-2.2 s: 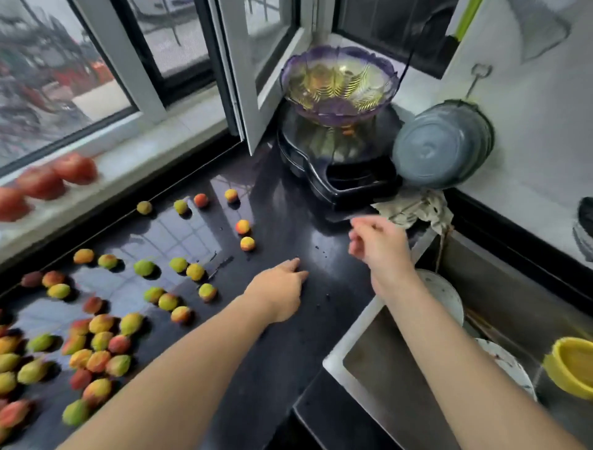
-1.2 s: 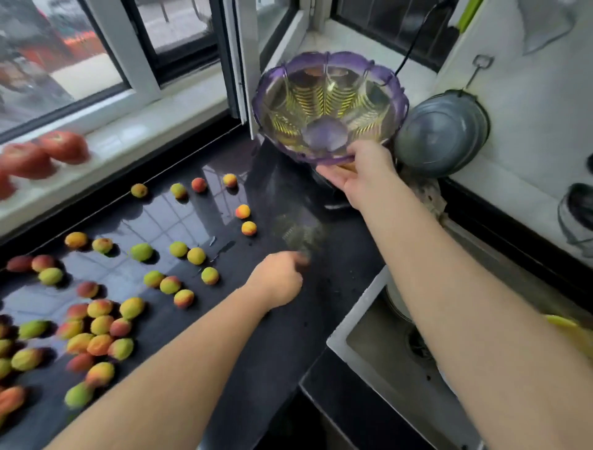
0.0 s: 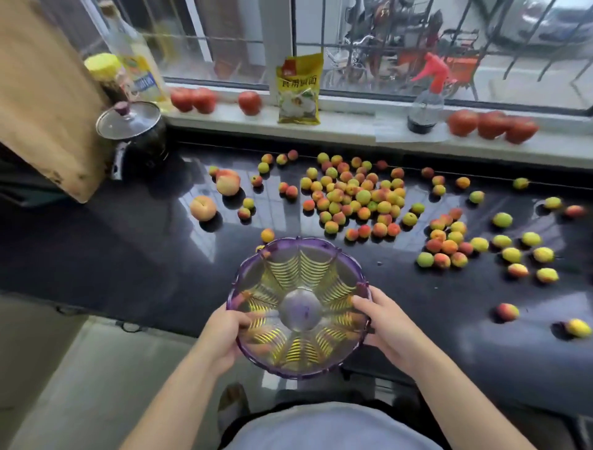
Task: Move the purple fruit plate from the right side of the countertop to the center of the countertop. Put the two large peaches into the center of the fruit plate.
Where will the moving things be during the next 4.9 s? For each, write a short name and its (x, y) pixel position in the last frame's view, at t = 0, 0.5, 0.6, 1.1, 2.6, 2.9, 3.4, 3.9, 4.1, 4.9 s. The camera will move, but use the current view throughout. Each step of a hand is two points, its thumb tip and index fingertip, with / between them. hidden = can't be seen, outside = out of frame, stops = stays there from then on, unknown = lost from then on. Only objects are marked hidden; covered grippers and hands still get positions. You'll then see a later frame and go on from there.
purple glass fruit plate: (299, 307) (322, 283) (323, 282) (320, 282) (322, 282) (319, 274) (318, 272) (325, 273) (319, 272) (318, 273)
large pale orange-pink peach: (203, 208) (203, 208) (203, 208) (203, 208) (203, 208) (203, 208) (203, 208) (203, 208) (203, 208) (311, 261)
large red-blushed peach: (228, 183) (228, 183) (228, 183) (228, 183) (228, 183) (226, 174) (230, 185) (279, 245) (326, 280) (330, 281)
left hand: (248, 328)/(257, 300) (278, 288)/(283, 279) (267, 284)/(272, 281) (222, 211)/(208, 192) (223, 220)/(225, 204) (240, 184)/(235, 170) (235, 191)/(224, 177) (299, 255)/(285, 227) (343, 292)/(336, 262) (313, 260)/(326, 239)
right hand: (353, 298)/(345, 289) (379, 277)/(371, 268) (377, 277)/(384, 262) (330, 262)/(330, 236) (377, 278)/(372, 274) (377, 274)/(371, 269) stops

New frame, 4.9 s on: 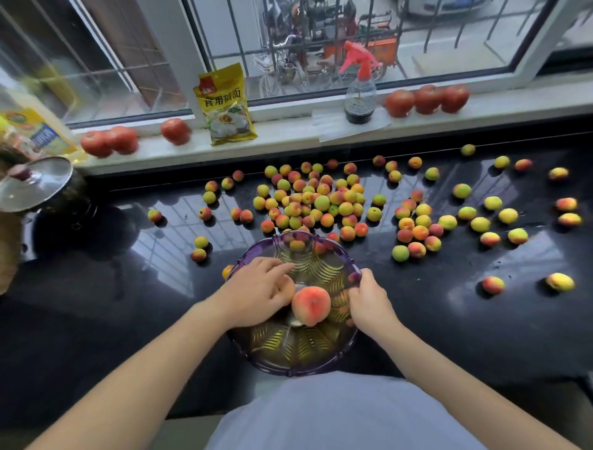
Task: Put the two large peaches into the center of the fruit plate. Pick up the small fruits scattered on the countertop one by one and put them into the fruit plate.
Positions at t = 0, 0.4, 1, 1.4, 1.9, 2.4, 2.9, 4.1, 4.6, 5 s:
purple glass fruit plate: (295, 303) (294, 303) (294, 305) (298, 303) (285, 309) (285, 309) (285, 309) (285, 309) (285, 309) (293, 318)
large pale orange-pink peach: (286, 287) (283, 281) (283, 293) (273, 295) stops
small green-red fruit: (155, 215) (155, 215) (155, 215) (155, 215) (155, 215) (155, 215) (152, 214) (298, 287) stops
small orange-red fruit: (228, 293) (228, 293) (228, 293) (228, 293) (228, 293) (228, 293) (228, 293) (228, 293) (228, 293) (214, 294)
left hand: (286, 291)/(294, 262) (280, 296)/(282, 266) (288, 310)/(286, 268) (247, 287)/(237, 261) (183, 250)/(190, 241) (142, 261)/(154, 261) (146, 255)/(152, 259) (230, 292)/(238, 267) (199, 276)/(213, 269) (224, 296)/(223, 287)
right hand: (353, 286)/(350, 280) (354, 287)/(349, 281) (355, 286)/(350, 281) (355, 289)/(350, 282) (289, 228)/(289, 211) (212, 225)/(213, 228) (163, 220)/(157, 217) (301, 288)/(293, 282) (320, 239)/(311, 244) (329, 246)/(320, 246)

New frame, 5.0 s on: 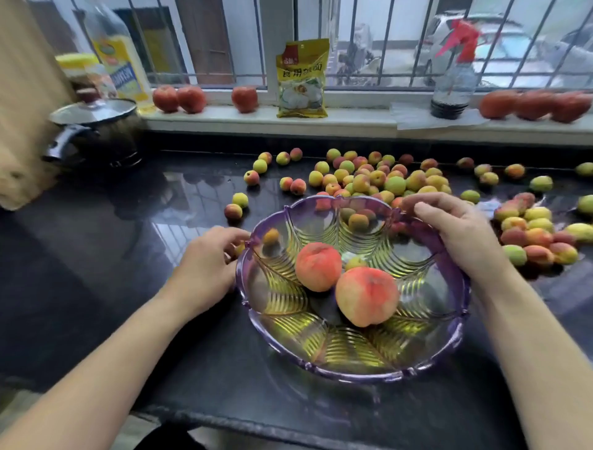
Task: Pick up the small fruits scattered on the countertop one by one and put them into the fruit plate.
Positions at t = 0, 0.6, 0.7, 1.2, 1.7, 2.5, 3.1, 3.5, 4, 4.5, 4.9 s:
small orange-red fruit: (240, 250) (304, 221) (312, 225) hidden hidden (348, 255) stops
small orange-red fruit: (271, 238) hidden hidden hidden hidden (263, 236) (325, 229) (317, 291) (325, 308) (318, 309) (318, 309)
left hand: (251, 257)/(254, 243) (312, 239)/(322, 218) (322, 242)/(330, 221) (349, 239)/(347, 228) (355, 253)/(344, 242) (273, 244)/(273, 235) (336, 251)/(341, 217) (330, 309)/(340, 287) (333, 312)/(335, 294) (295, 203)/(279, 217) (251, 225)/(223, 206)

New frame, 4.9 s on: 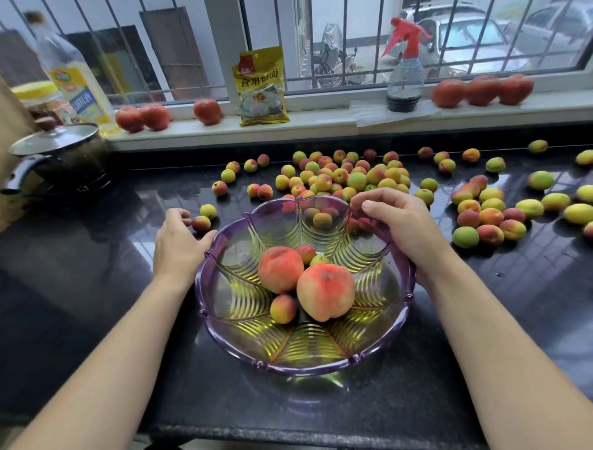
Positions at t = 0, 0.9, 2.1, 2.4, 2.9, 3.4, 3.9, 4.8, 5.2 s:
purple glass fruit plate: (305, 285) (305, 285) (305, 286) (304, 285) (304, 285) (306, 289) (305, 289) (302, 289) (279, 294)
small dark red and yellow fruit: (201, 224) (254, 284) (261, 300) stops
small yellow-green fruit: (208, 212) (208, 212) (197, 217) (195, 218) (186, 182) (345, 248) (338, 253) (324, 263) (324, 263)
left hand: (219, 234)/(190, 219) (263, 290)/(258, 263) (207, 224)/(183, 193) (196, 227)/(194, 213) (190, 189)/(190, 169) (352, 258)/(353, 242) (351, 264)/(348, 255) (204, 199)/(211, 197) (222, 208)/(220, 182)
right hand: (365, 206)/(353, 204) (365, 206)/(352, 204) (364, 207)/(352, 205) (364, 206)/(353, 205) (364, 206)/(352, 205) (364, 205)/(352, 204) (365, 206)/(353, 204) (366, 221)/(348, 202) (350, 229)/(328, 211)

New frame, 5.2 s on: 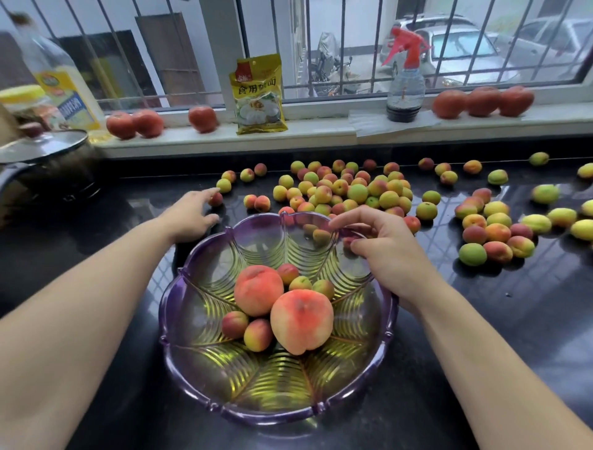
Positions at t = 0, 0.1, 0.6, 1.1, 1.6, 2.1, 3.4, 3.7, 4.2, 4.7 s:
purple glass fruit plate: (278, 317) (278, 319) (278, 316) (280, 315) (277, 315) (274, 315) (243, 313) (249, 307) (245, 301) (244, 301)
small red and green fruit: (215, 199) (216, 198) (206, 204) (309, 240) (313, 266) (288, 267) stops
small yellow-green fruit: (223, 186) (223, 186) (223, 186) (223, 186) (223, 186) hidden (217, 193) (190, 188) (227, 345) (229, 350)
left hand: (217, 220)/(215, 192) (216, 217)/(217, 191) (208, 204)/(204, 192) (313, 252)/(311, 230) (317, 273)/(319, 254) (285, 213)/(289, 214) (220, 197)/(220, 190) (196, 199)/(206, 185) (240, 361)/(210, 341) (231, 299)/(181, 311)
right hand: (353, 247)/(330, 227) (353, 246)/(329, 226) (352, 245)/(331, 228) (353, 245)/(333, 230) (352, 245)/(333, 229) (353, 246)/(334, 228) (300, 235)/(277, 205) stops

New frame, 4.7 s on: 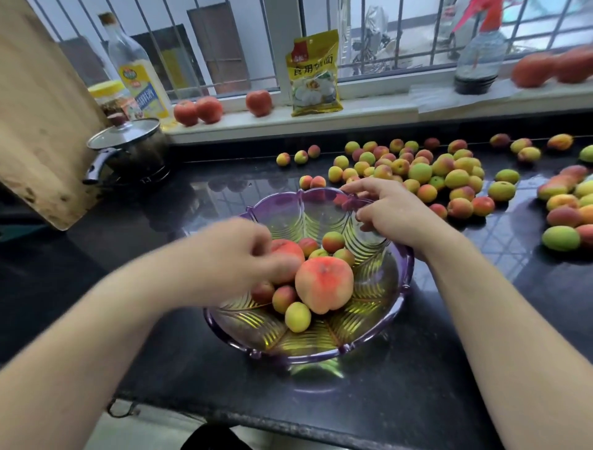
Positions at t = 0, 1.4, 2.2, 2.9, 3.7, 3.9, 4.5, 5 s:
purple glass fruit plate: (306, 276) (300, 270) (295, 281) (295, 281) (293, 280) (294, 280) (230, 245) (232, 255)
small yellow-orange fruit: (283, 160) (278, 164) (357, 260) (359, 268) (359, 271) (284, 263) stops
left hand: (304, 267)/(258, 276) (281, 162)/(274, 163) (372, 260)/(366, 241) (372, 272)/(368, 251) (377, 270)/(378, 252) (387, 271)/(377, 241) (159, 209)/(175, 189) (165, 197)/(193, 178)
right hand: (365, 214)/(341, 184) (362, 211)/(341, 186) (363, 209)/(345, 185) (362, 209)/(345, 185) (363, 211)/(345, 188) (363, 209)/(345, 185) (310, 210)/(302, 176) (301, 145)/(295, 144)

